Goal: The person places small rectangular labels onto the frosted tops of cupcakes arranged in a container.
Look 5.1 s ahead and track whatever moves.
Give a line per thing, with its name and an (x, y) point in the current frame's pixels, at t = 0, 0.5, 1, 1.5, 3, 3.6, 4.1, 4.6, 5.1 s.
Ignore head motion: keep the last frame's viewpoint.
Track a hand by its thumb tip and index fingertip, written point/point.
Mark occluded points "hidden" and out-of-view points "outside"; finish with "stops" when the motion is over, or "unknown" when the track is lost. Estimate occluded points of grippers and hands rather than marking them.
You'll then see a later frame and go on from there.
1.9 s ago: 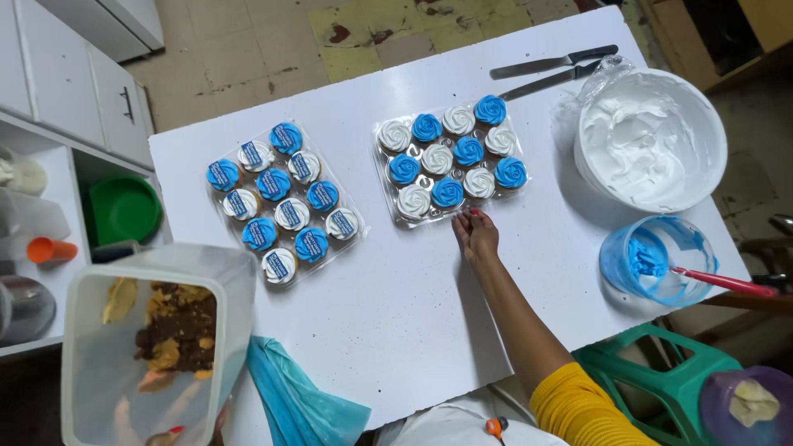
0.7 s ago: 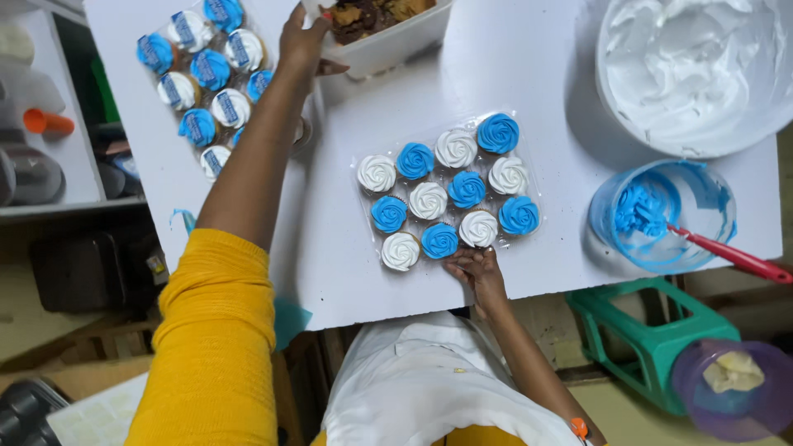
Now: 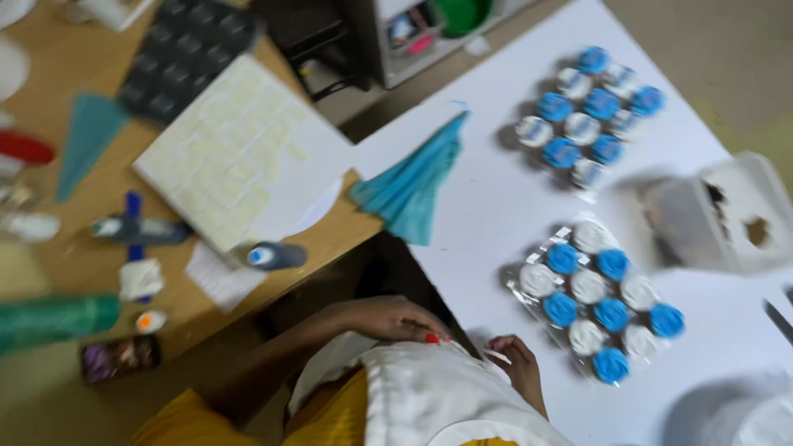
bunch of small blue printed labels: hidden (189, 176) (209, 153) (211, 138) (259, 135) (264, 138) (252, 139) (271, 160) (273, 165)
left hand: (429, 335)/(448, 335) (194, 176)/(192, 162) (201, 159)/(206, 144) (205, 140)/(209, 132) (251, 136)/(259, 127) (254, 136)/(261, 129) (248, 142)/(254, 133) (262, 166)/(274, 151) (266, 166)/(274, 159)
right hand: (507, 350)/(503, 354) (417, 244)/(401, 227) (388, 226)/(386, 227) (388, 233)/(385, 232) (385, 237)/(384, 236) (390, 239)/(386, 238) (389, 237)/(388, 236) (390, 240)/(389, 234) (394, 237)/(389, 229)

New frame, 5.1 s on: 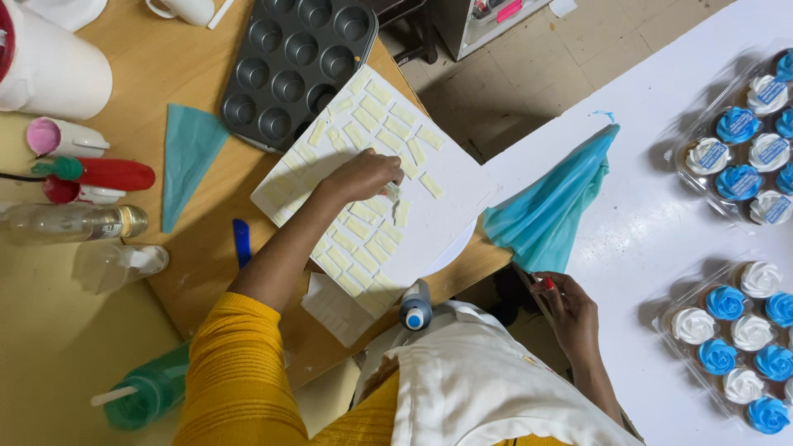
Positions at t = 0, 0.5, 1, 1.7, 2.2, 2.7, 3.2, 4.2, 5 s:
bunch of small blue printed labels: (392, 191) (407, 168) (406, 172) (350, 163) (414, 154) (416, 155) (354, 198) (352, 229) (336, 234)
left hand: (382, 191)/(393, 185) (392, 169)/(407, 161) (393, 172)/(401, 163) (354, 164)/(357, 148) (404, 163)/(423, 148) (406, 158)/(421, 148) (353, 216)/(360, 196) (347, 233)/(359, 225) (397, 231)/(389, 235)

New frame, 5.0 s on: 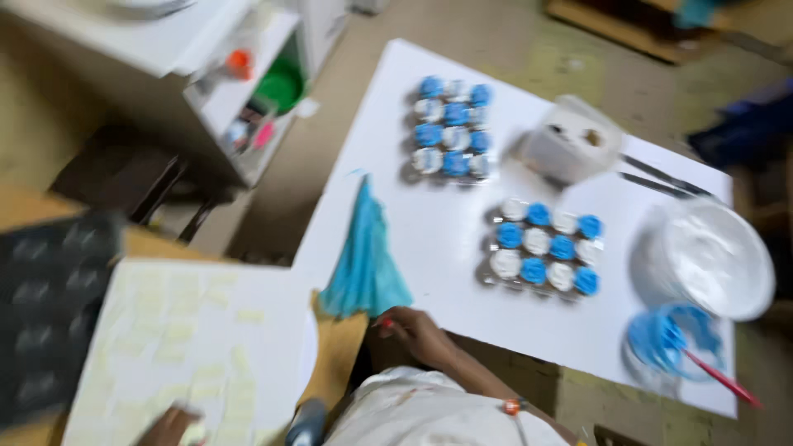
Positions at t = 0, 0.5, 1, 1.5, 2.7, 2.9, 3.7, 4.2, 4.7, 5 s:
bunch of small blue printed labels: (192, 432) (287, 391) (390, 346) (502, 297) (511, 311) (515, 310) (527, 320) (539, 322) stops
right hand: (389, 322)/(376, 324) (400, 321)/(390, 320) (432, 319)/(421, 320) (535, 304)/(530, 288) (601, 325)/(600, 308) (593, 322)/(591, 305) (588, 329)/(591, 311) (590, 332)/(589, 315) stops

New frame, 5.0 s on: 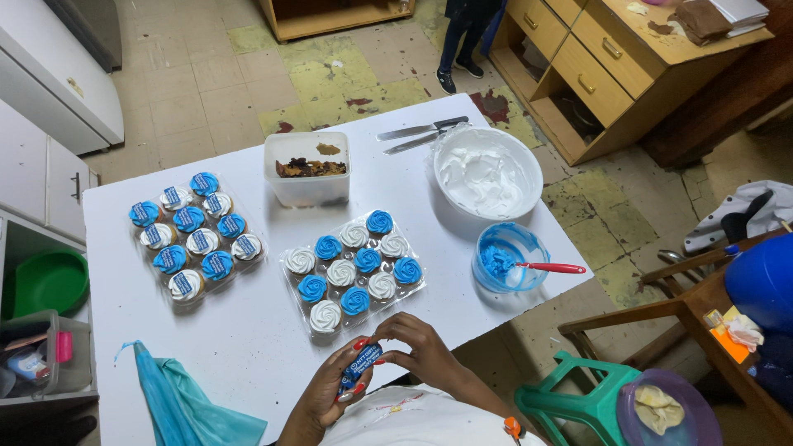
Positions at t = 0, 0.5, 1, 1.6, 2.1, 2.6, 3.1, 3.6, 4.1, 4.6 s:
bunch of small blue printed labels: (359, 365) (356, 364) (319, 379) (315, 381) (322, 365) (327, 356) (330, 350) (332, 350) (336, 344) (330, 339)
small blue rectangular label: hidden hidden (424, 270) (413, 273) stops
left hand: (359, 347)/(374, 346) (357, 346)/(367, 341) (319, 357)/(330, 351) (314, 360)/(325, 356) (318, 352)/(332, 338) (326, 343)/(337, 329) (342, 344)/(341, 327) (352, 351)/(352, 334) (356, 349)/(353, 332) (356, 345)/(345, 321)
right hand: (377, 359)/(371, 339) (377, 343)/(373, 336) (435, 268)/(436, 262) (424, 269)/(423, 264) (426, 265)/(427, 260) (444, 213)/(465, 182) (431, 179)/(446, 131) (370, 332)/(356, 304) (427, 264)/(427, 239) (372, 342)/(364, 316)

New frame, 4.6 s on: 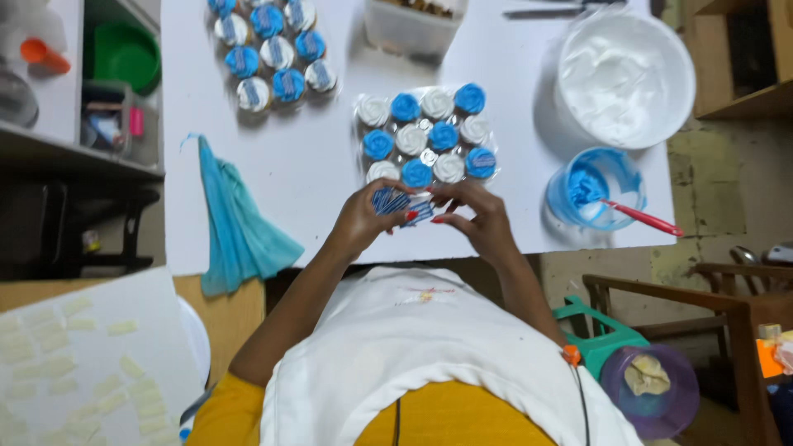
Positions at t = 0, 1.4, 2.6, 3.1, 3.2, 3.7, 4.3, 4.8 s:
bunch of small blue printed labels: (389, 201) (333, 224) (323, 227) (324, 219) (323, 219) (386, 209) (355, 204) (353, 214)
small blue rectangular label: (420, 212) (474, 175) (464, 181) (462, 173) (462, 175) hidden hidden hidden
left hand: (413, 216)/(408, 188) (337, 204)/(349, 202) (322, 200)/(335, 201) (322, 195)/(335, 196) (322, 197)/(335, 196) (385, 194)/(397, 186) (356, 192)/(365, 177) (361, 210)/(366, 191)
right hand: (431, 219)/(432, 190) (477, 184)/(482, 165) (467, 188)/(472, 170) (465, 185)/(469, 167) (465, 187)/(469, 168) (398, 218)/(392, 202) (716, 5)/outside (528, 155)/(582, 126)

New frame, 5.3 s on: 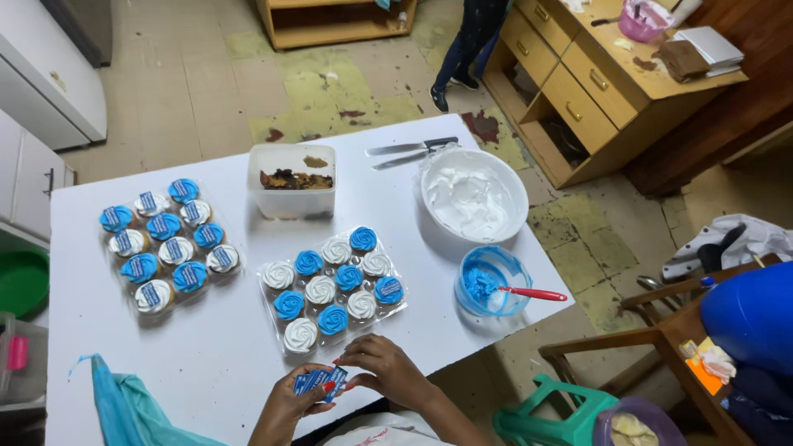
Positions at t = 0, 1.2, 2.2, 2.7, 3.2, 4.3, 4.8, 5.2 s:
bunch of small blue printed labels: (313, 383) (308, 375) (251, 375) (252, 382) (247, 391) (262, 401) (261, 401) (287, 380)
small blue rectangular label: (336, 380) (340, 379) (413, 318) (394, 329) (364, 347) (371, 308) (367, 309) (361, 311)
left hand: (331, 383)/(328, 370) (322, 376)/(323, 364) (247, 363)/(256, 355) (256, 361)/(278, 371) (244, 381)/(255, 375) (253, 391)/(262, 374) (252, 388)/(262, 372) (290, 378)/(289, 348)
right hand: (345, 385)/(338, 361) (349, 384)/(344, 368) (416, 326)/(418, 311) (399, 336)/(398, 319) (371, 356)/(368, 340) (381, 311)/(376, 302) (380, 310)/(371, 301) (371, 306)/(370, 300)

